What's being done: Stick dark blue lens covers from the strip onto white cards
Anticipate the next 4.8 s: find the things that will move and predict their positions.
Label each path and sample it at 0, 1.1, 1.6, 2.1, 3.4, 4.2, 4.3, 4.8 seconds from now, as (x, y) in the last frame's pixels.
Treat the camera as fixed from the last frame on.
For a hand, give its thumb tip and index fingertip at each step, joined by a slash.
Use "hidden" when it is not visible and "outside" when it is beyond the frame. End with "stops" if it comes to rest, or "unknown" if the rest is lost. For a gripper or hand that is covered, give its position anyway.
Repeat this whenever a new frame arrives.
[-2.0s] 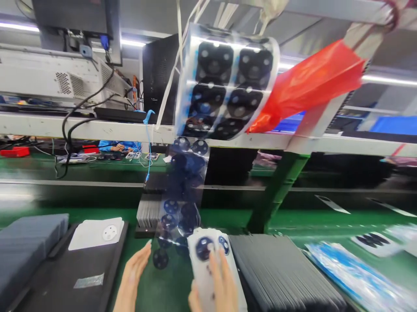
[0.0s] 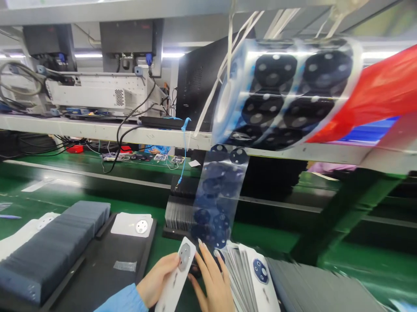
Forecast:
white phone back card: (176, 277) (174, 274) hidden hidden (190, 291) (192, 301) (195, 304) (198, 310)
dark blue lens cover: hidden (207, 274) (201, 278) (195, 282) (190, 280) (192, 277) (195, 279) (198, 284)
left hand: (182, 256)/(192, 258) (171, 256)/(170, 252) unknown
right hand: (197, 270)/(193, 250) (207, 270)/(215, 263) unknown

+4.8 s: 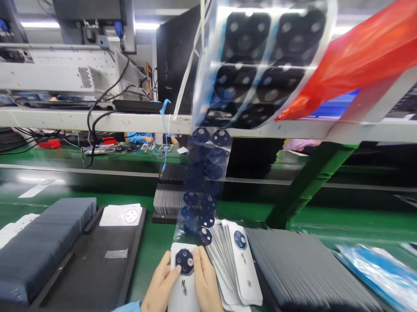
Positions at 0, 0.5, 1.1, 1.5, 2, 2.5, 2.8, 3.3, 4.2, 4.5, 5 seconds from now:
white phone back card: (184, 283) (241, 256) (244, 257) (246, 272) stops
white phone back card: (121, 216) (121, 216) (126, 217) (156, 250) (168, 265) (152, 247) (173, 269) (182, 274) (184, 276) stops
dark blue lens cover: (184, 261) (239, 233) (242, 246) (244, 253) stops
dark blue lens cover: hidden hidden hidden (202, 243) (201, 237) (188, 263) (187, 258) (183, 254) stops
left hand: (182, 261)/(182, 254) (148, 219)/(153, 217) (133, 215)/(128, 211) (153, 221)/(157, 228) (170, 235)/(174, 244) (148, 229)/(151, 226) (167, 245)/(172, 247) (175, 253)/(179, 253) (176, 254)/(179, 253) stops
right hand: (196, 250)/(191, 250) (224, 250)/(231, 229) (229, 248)/(232, 232) (198, 243)/(200, 219) (210, 250)/(194, 243) (191, 262)/(192, 260) (188, 256)/(191, 249) (186, 253)/(190, 258) stops

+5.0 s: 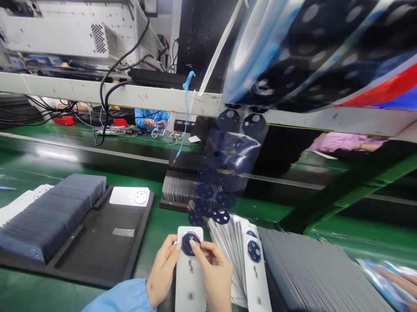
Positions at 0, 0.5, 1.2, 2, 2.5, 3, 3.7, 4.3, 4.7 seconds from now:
white phone back card: (190, 268) (190, 270) (188, 270) (187, 265) (260, 273) (252, 260) (261, 277) stops
white phone back card: (130, 197) (130, 197) (130, 197) (130, 197) (130, 197) (128, 195) (129, 198) (129, 190) (182, 243)
dark blue lens cover: (191, 244) (190, 244) (188, 244) (188, 240) (258, 247) (252, 248) (255, 253) stops
left hand: (185, 243)/(187, 245) (185, 243)/(186, 245) (188, 248)/(186, 246) (189, 245)/(184, 242) (149, 198)/(150, 185) (131, 197)/(132, 189) (135, 202)/(135, 187) (135, 184)/(133, 180) (190, 214)/(194, 217)
right hand: (193, 243)/(195, 247) (193, 243)/(196, 246) (191, 244)/(205, 236) (189, 250)/(195, 225) (260, 247)/(265, 234) (243, 251)/(252, 235) (221, 233)/(230, 216) (216, 233)/(239, 216) (200, 223)/(203, 204)

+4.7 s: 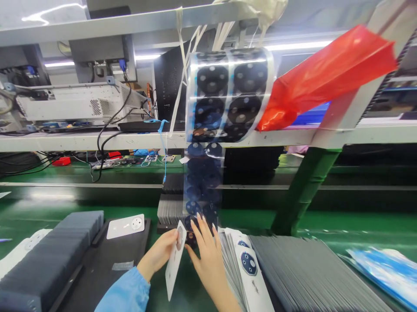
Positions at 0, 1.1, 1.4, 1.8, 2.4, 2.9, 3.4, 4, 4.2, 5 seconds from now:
white phone back card: (175, 260) (159, 252) (188, 278) stops
left hand: (181, 233)/(187, 235) (151, 234)/(155, 235) (179, 253)/(183, 248) (183, 257)/(189, 251) (184, 258)/(189, 252) (184, 258)/(190, 253) (184, 258)/(191, 253) (184, 258)/(190, 254) stops
right hand: (192, 241)/(191, 221) (194, 257)/(199, 260) stops

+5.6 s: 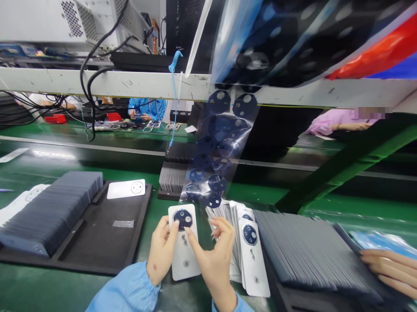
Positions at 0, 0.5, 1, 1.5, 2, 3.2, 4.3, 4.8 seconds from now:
white phone back card: (184, 243) (191, 248) (192, 254) (254, 256) (254, 249) (257, 253) stops
white phone back card: (126, 189) (126, 189) (126, 189) (126, 189) (126, 189) (184, 221) (174, 221) (192, 241)
dark blue lens cover: (183, 220) (189, 225) (192, 231) (250, 237) stops
dark blue lens cover: hidden hidden hidden hidden hidden (207, 213) (198, 233) (205, 234)
clear strip of lens covers: (219, 150) (219, 150) (219, 150) (219, 150) (219, 150) (214, 162) (220, 148) (220, 148)
left hand: (182, 222)/(181, 220) (192, 232)/(185, 221) (191, 234)/(183, 214) (163, 196)/(162, 185) (130, 192)/(130, 179) (184, 208)/(186, 202) (176, 207)/(176, 202) (188, 227)/(187, 222)
right hand: (191, 229)/(207, 222) (195, 224)/(190, 223) (191, 235)/(207, 217) (236, 255)/(248, 234) (242, 241)/(250, 223) (210, 217)/(207, 205) (205, 235)/(197, 240) (216, 233)/(219, 234)

